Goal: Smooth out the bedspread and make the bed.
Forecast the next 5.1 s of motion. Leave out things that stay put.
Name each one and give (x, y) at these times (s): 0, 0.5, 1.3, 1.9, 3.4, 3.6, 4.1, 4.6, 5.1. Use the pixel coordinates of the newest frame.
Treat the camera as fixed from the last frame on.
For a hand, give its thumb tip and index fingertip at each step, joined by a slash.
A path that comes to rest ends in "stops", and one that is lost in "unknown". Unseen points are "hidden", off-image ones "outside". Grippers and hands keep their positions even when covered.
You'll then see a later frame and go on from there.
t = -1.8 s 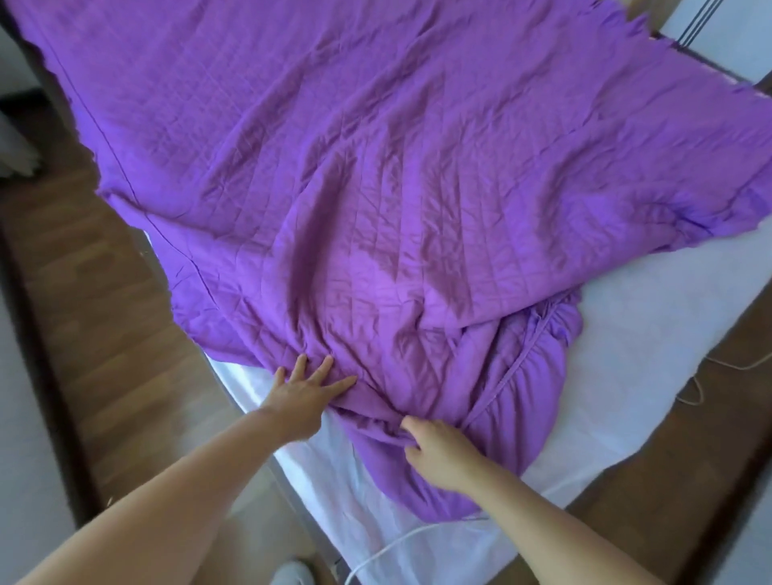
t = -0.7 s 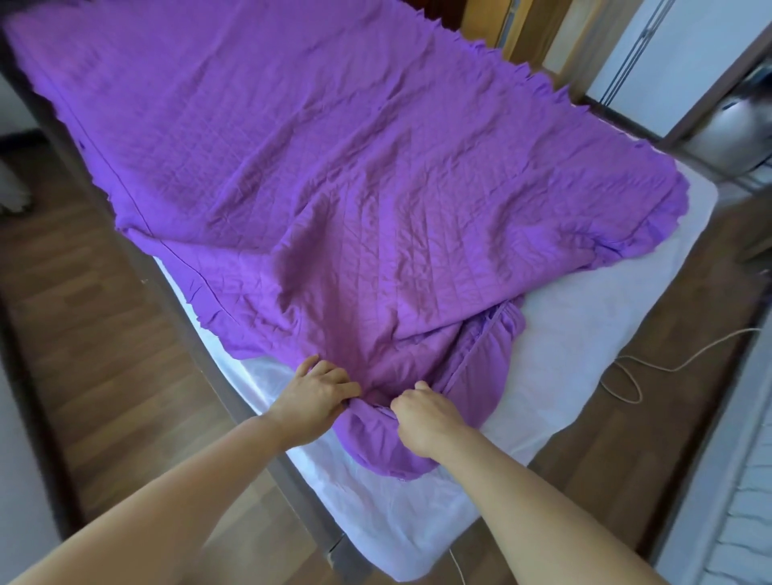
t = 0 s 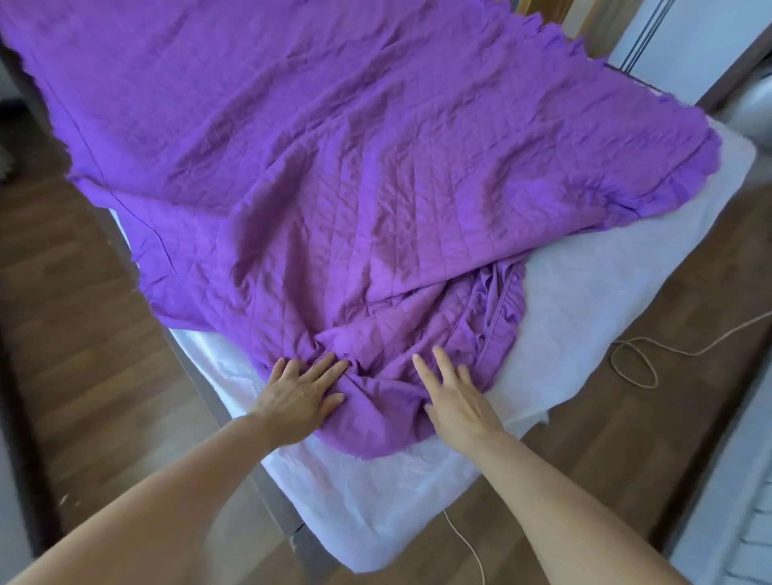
purple quilted bedspread: (356, 169) (360, 200) (349, 275) (342, 328) (291, 467) (292, 468) (305, 420) (317, 405) (315, 450)
left hand: (342, 389)/(335, 375) (333, 399)/(339, 379) (331, 405)/(342, 380) (335, 426)/(342, 386) (265, 522)/(271, 513) (267, 521)/(276, 519) (299, 532)/(302, 527) (314, 545)/(318, 529) (267, 544)/(257, 525)
right hand: (428, 402)/(419, 352) (417, 395)/(407, 364) (414, 394)/(404, 375) (415, 438)/(417, 405) (408, 556)/(396, 546) (401, 568)/(391, 558) (403, 569)/(395, 553) (419, 570)/(400, 542) (416, 575)/(399, 562)

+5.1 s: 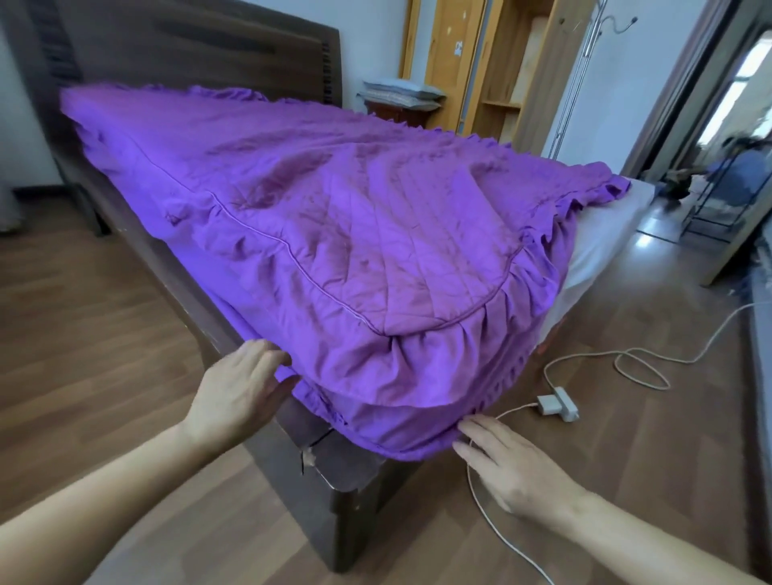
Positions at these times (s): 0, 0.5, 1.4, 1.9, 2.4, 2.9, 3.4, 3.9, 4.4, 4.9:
purple quilted bedspread: (362, 229) (357, 203) (393, 216) (399, 234) (407, 250) (395, 262) (392, 250) (396, 221) (382, 219) (381, 212)
left hand: (298, 365)/(283, 355) (296, 313)/(349, 290) (499, 345)/(494, 305) (543, 415)/(519, 387) (529, 426)/(515, 396) (515, 472)/(521, 429) (527, 432)/(509, 437) (453, 278)/(451, 260) (461, 296)/(462, 276) (279, 282)/(301, 272)
right hand: (482, 452)/(458, 435) (461, 315)/(437, 310) (511, 354)/(519, 356) (576, 350)/(566, 330) (569, 336)/(553, 330) (569, 428)/(566, 435) (565, 354)/(550, 344) (550, 287)/(538, 289) (586, 316)/(567, 309) (374, 390)/(392, 336)

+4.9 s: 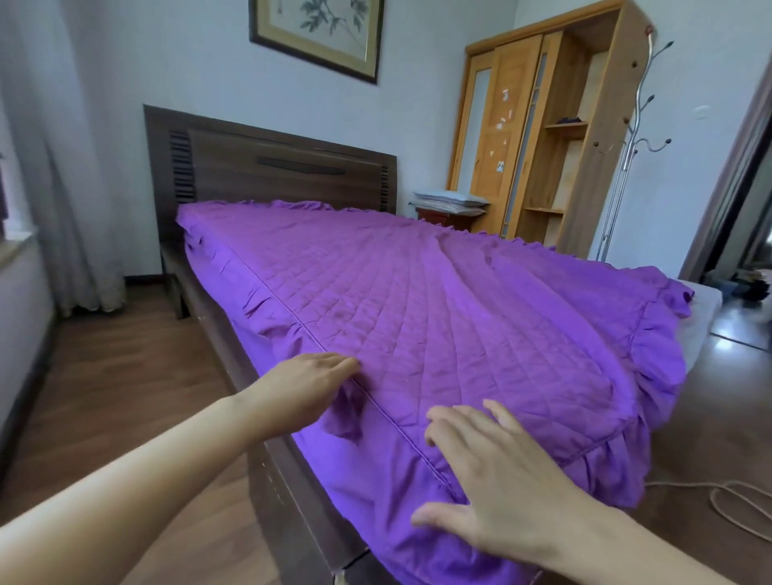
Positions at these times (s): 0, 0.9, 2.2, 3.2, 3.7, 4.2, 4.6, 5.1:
purple quilted bedspread: (428, 326) (444, 331) (444, 337) (427, 321) (413, 321) (412, 325) (421, 330) (422, 326)
left hand: (331, 385)/(352, 375) (338, 386)/(346, 393) (400, 309)/(398, 295) (399, 350)/(391, 333) (399, 338)/(388, 341) (442, 316)/(437, 317) (501, 291)/(492, 295) (496, 327)/(486, 329)
right hand: (416, 513)/(435, 451) (450, 497)/(450, 489) (489, 314)/(502, 303) (439, 353)/(440, 342) (435, 362)/(441, 353) (542, 309)/(542, 291) (573, 318)/(561, 304) (587, 301)/(584, 304)

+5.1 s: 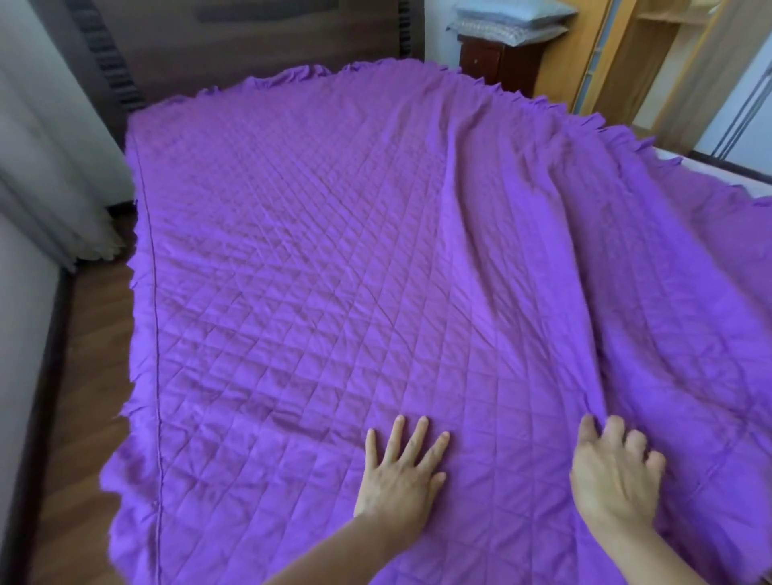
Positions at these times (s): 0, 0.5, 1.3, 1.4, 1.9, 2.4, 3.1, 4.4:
purple quilted bedspread: (416, 302) (391, 309) (373, 327) (371, 321) (389, 273) stops
left hand: (434, 484)/(433, 455) (246, 499)/(239, 474) outside outside outside/(436, 551) outside unknown
right hand: (604, 453)/(606, 431) (369, 539)/(377, 488) outside outside outside unknown

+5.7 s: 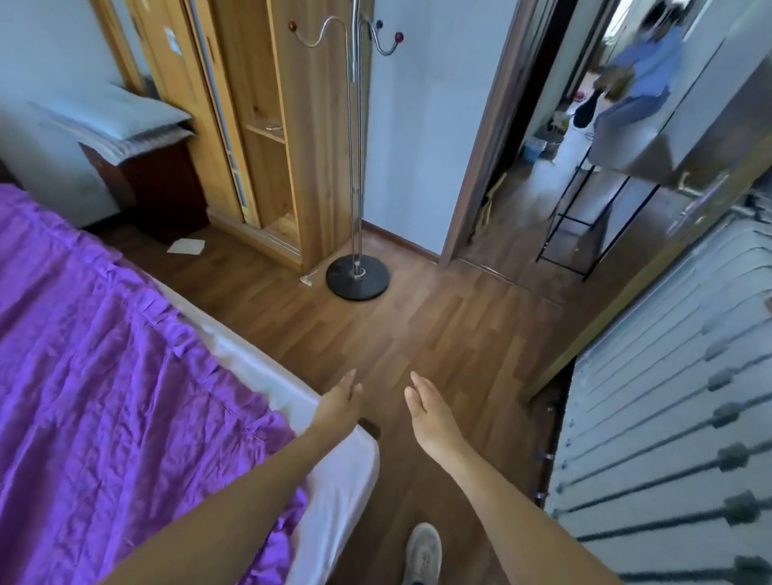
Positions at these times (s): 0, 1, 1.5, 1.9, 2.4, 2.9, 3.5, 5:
purple quilted bedspread: (103, 410) (103, 410) (103, 410) (103, 410) (103, 410) (103, 410) (182, 414) (298, 382)
left hand: (358, 383)/(353, 368) (361, 220)/(350, 221) (267, 224)/(261, 228) (249, 267)/(232, 278) (281, 356)/(265, 372) (299, 430)/(273, 452) (276, 452)/(254, 454) (356, 436)/(344, 431)
right hand: (410, 384)/(413, 368) (398, 204)/(393, 204) (301, 199)/(291, 202) (266, 234)/(252, 241) (284, 316)/(269, 326) (284, 396)/(259, 405) (273, 431)/(242, 456) (331, 402)/(328, 406)

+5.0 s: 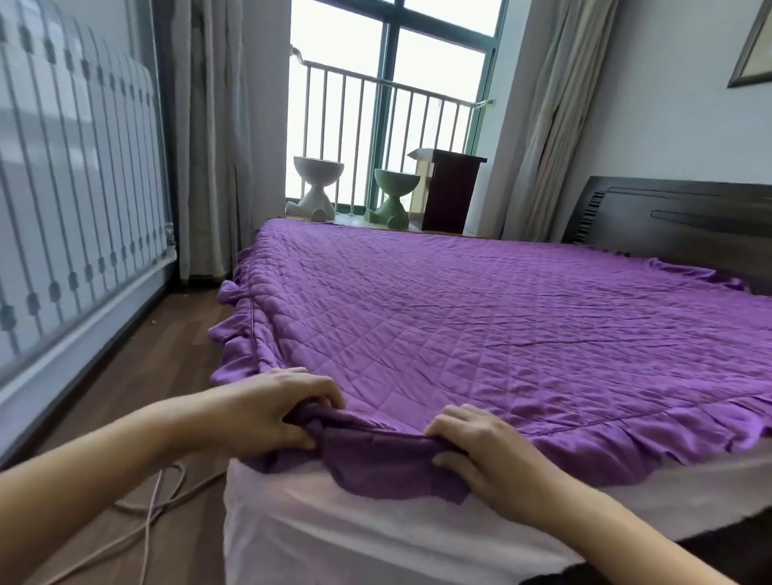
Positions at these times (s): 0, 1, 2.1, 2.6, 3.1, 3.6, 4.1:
purple quilted bedspread: (489, 332) (479, 307) (482, 298) (494, 303) (487, 325) (491, 323) (512, 324)
left hand: (316, 446)/(346, 415) (369, 281)/(385, 272) (398, 324)/(394, 327) (376, 321)/(371, 331) (322, 386)/(318, 394) (335, 341)/(332, 348) (424, 384)/(415, 358)
right hand: (430, 456)/(425, 445) (425, 360)/(424, 347) (430, 336)/(438, 339) (461, 335)/(450, 341) (436, 402)/(441, 425) (438, 393)/(437, 390) (474, 358)/(471, 364)

